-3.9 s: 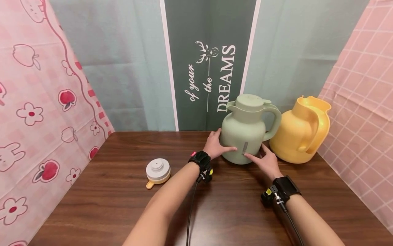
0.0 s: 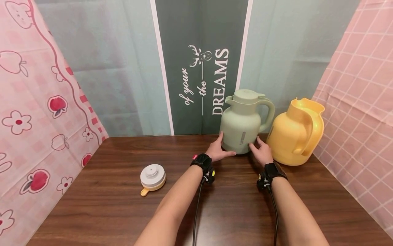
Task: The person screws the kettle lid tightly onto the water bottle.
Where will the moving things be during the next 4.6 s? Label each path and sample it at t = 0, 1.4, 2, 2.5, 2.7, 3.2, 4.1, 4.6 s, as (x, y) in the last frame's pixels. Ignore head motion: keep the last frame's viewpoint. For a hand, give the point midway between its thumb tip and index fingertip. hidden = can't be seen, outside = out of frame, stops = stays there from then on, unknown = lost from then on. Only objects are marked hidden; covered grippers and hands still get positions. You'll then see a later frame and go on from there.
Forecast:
yellow thermos kettle: (294, 134) (294, 134) (294, 134) (293, 134) (293, 134) (293, 137) (279, 158) (264, 161)
left hand: (233, 142) (247, 140) (282, 138) (279, 144) (275, 147) (267, 148) (250, 153) (241, 154)
right hand: (260, 140) (260, 143) (323, 133) (318, 137) (317, 138) (313, 143) (313, 174) (302, 178)

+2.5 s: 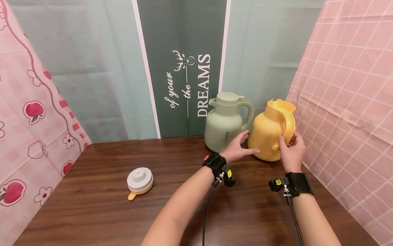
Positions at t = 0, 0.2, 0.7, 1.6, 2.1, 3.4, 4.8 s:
yellow thermos kettle: (271, 132) (271, 132) (271, 135) (259, 154) (246, 158) (207, 165) (193, 167)
left hand: (259, 140) (256, 143) (249, 145) (234, 151) (225, 152) (197, 156) (182, 163)
right hand: (291, 133) (290, 134) (287, 138) (288, 166) (279, 170) (247, 159) (221, 161)

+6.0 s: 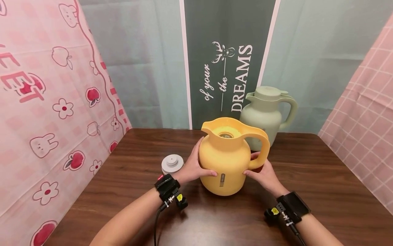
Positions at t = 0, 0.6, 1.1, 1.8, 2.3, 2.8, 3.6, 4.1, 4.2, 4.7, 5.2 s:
yellow and white kettle lid: (173, 165) (173, 165) (173, 165) (173, 166) (170, 164) (166, 160) (171, 133) (185, 117) (188, 116) (214, 107) (232, 117)
left hand: (214, 154) (193, 157) (173, 164) (174, 168) (172, 166) (167, 161) (166, 131) (178, 115) (181, 112) (210, 98) (236, 108)
right hand: (252, 165) (265, 153) (249, 144) (253, 144) (254, 144) (256, 143) (271, 138) (266, 149) stops

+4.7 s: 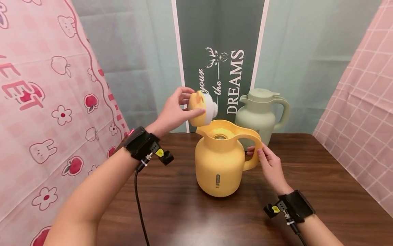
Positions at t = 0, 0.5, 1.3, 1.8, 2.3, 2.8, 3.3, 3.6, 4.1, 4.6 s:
yellow and white kettle lid: (202, 109) (219, 118) (222, 124) stops
left hand: (202, 101) (228, 110) (235, 120) (234, 124) (234, 125) (235, 128) (234, 128) (233, 116) (227, 121) (221, 122)

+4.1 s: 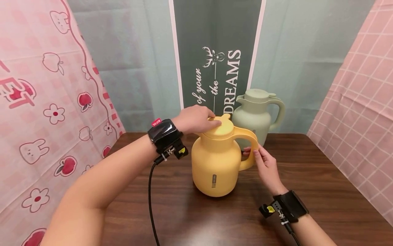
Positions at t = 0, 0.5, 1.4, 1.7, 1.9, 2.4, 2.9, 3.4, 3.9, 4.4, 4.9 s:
left hand: (223, 122) (217, 123) (230, 125) (232, 131) (230, 129) (228, 126) (227, 128) (214, 123) (203, 117) (223, 125) (223, 126)

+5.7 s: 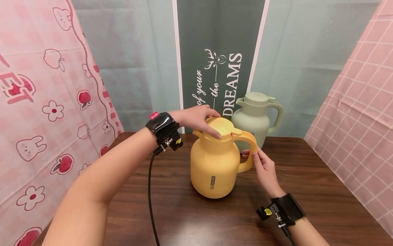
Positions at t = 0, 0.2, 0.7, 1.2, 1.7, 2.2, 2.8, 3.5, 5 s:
yellow thermos kettle: (215, 163) (215, 163) (215, 163) (215, 163) (215, 163) (215, 163) (216, 163) (213, 153) (209, 131)
yellow and white kettle lid: (219, 127) (219, 127) (219, 127) (219, 127) (219, 127) (218, 127) (218, 127) (214, 120) (211, 103)
left hand: (225, 127) (225, 128) (225, 129) (225, 128) (225, 126) (196, 125) (198, 171) (204, 163) (201, 140)
right hand: (255, 152) (255, 152) (255, 152) (255, 151) (255, 151) (255, 159) (236, 182) (229, 171) (223, 147)

